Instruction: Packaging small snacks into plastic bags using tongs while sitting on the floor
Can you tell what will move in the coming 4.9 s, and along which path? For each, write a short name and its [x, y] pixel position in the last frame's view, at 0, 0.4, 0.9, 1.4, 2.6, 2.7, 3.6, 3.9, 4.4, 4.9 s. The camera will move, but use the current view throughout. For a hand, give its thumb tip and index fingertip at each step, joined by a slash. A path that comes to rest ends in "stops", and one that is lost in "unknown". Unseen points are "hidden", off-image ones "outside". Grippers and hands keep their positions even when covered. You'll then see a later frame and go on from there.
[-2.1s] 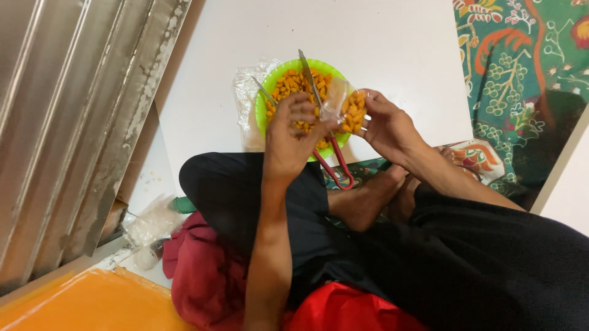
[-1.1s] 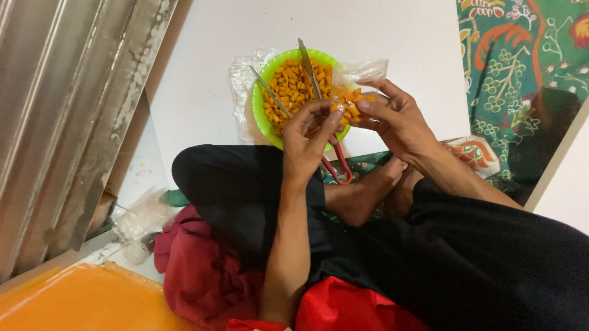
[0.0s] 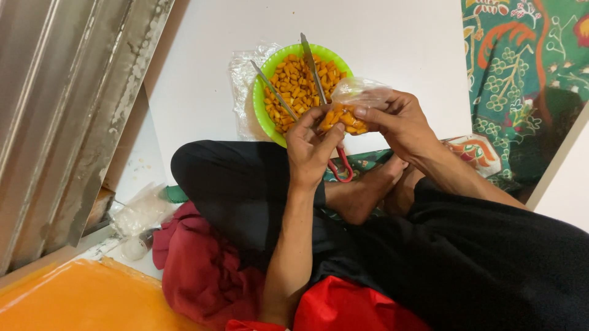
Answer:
small clear plastic bag of snacks: [352, 109] [355, 108] [352, 113] [347, 116] [352, 109] [353, 102] [360, 100] [356, 108] stops
left hand: [341, 127]/[335, 110] [339, 119]/[338, 110] [340, 115]/[340, 112] [345, 115]/[338, 116] [345, 106]/[343, 109] [358, 115]/[351, 110] [379, 131]/[351, 100] [363, 114]/[346, 104] [341, 109]/[341, 105] [356, 120]/[346, 99]
right hand: [360, 111]/[360, 100] [359, 108]/[356, 100] [359, 107]/[356, 108] [359, 108]/[353, 108] [361, 105]/[361, 104] [364, 100]/[365, 101] [376, 91]/[359, 82] [372, 91]/[353, 85] [370, 89]/[353, 85] [369, 92]/[352, 91]

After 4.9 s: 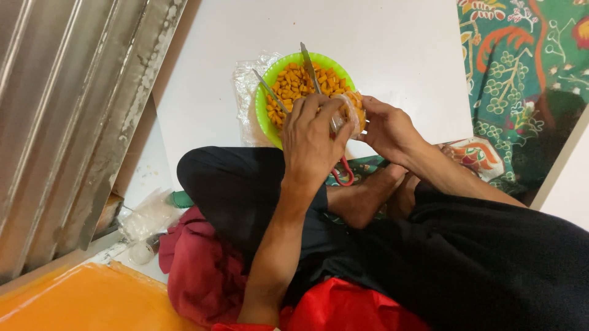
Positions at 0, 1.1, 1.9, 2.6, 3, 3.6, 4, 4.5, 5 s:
red-handled metal tongs: [315, 127] [321, 127] [234, 174] [277, 166] [287, 157] [292, 161] [288, 152] [269, 147] [233, 134]
small clear plastic bag of snacks: [351, 115] [366, 117] stops
left hand: [353, 124]/[343, 104] [306, 123]/[325, 108] [295, 154]/[268, 130] [340, 148]/[316, 132] [340, 141]/[322, 129] [349, 151]/[324, 125] [341, 146]/[315, 122] [329, 145]/[299, 118] [286, 123]/[257, 101]
right hand: [366, 97]/[349, 97] [382, 83]/[368, 97] [385, 88]/[374, 91] [383, 87]/[375, 94] [378, 88]/[372, 95] [384, 83]/[369, 90] [377, 87]/[362, 93] [378, 91]/[361, 92] [379, 83]/[358, 95]

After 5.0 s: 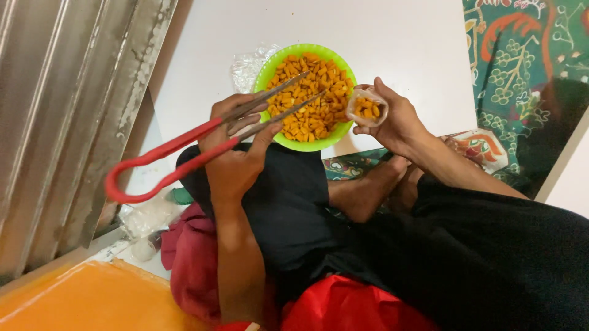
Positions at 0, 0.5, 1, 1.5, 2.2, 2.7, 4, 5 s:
red-handled metal tongs: [225, 132] [275, 124] [298, 128] [300, 126] [288, 118] [301, 111] [260, 89] [309, 116]
small clear plastic bag of snacks: [366, 109] [364, 99] [371, 96] [368, 101] [369, 103] [368, 103] [356, 116] [353, 115]
left hand: [281, 119]/[250, 97] [310, 132]/[296, 107] [327, 133]/[312, 106] [328, 126]/[312, 106] [320, 118]/[301, 98] [323, 122]/[313, 121] [347, 98]/[306, 83] [366, 117]/[350, 103]
right hand: [379, 75]/[358, 87] [386, 89]/[357, 83] [386, 87]/[363, 83] [385, 84]/[361, 86] [384, 81]/[356, 84] [385, 77]/[356, 82] [364, 93]/[346, 99] [358, 94]/[341, 106]

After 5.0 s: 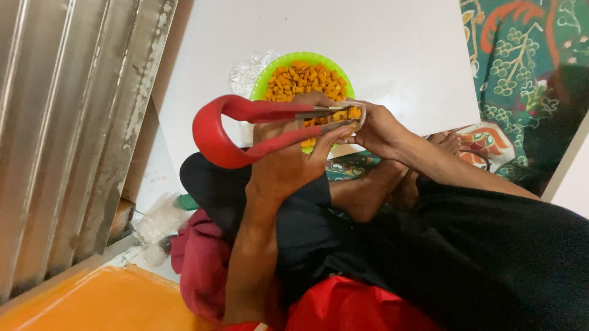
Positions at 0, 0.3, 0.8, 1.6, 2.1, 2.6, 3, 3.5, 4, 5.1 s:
red-handled metal tongs: [294, 124] [295, 132] [264, 114] [294, 133] [268, 157] [299, 177] [266, 169] [314, 127] [315, 127] [308, 132]
small clear plastic bag of snacks: [348, 118] [349, 119] [364, 111] [363, 107] [359, 110] [354, 120] [358, 112] [384, 93] [376, 89] [339, 100]
left hand: [350, 122]/[332, 110] [351, 128]/[336, 107] [306, 118]/[281, 99] [322, 128]/[309, 117] [311, 135]/[292, 122] [362, 158]/[342, 130] [335, 147]/[300, 110] [299, 115]/[315, 106] [310, 115]/[325, 102] [327, 107]/[322, 103]
right hand: [352, 97]/[336, 110] [353, 96]/[336, 109] [374, 71]/[347, 96] [375, 74]/[350, 99] [369, 79]/[348, 102] [361, 83]/[338, 104] [364, 84]/[341, 97] [398, 63]/[367, 72] [401, 78]/[362, 55] [347, 124]/[341, 85]

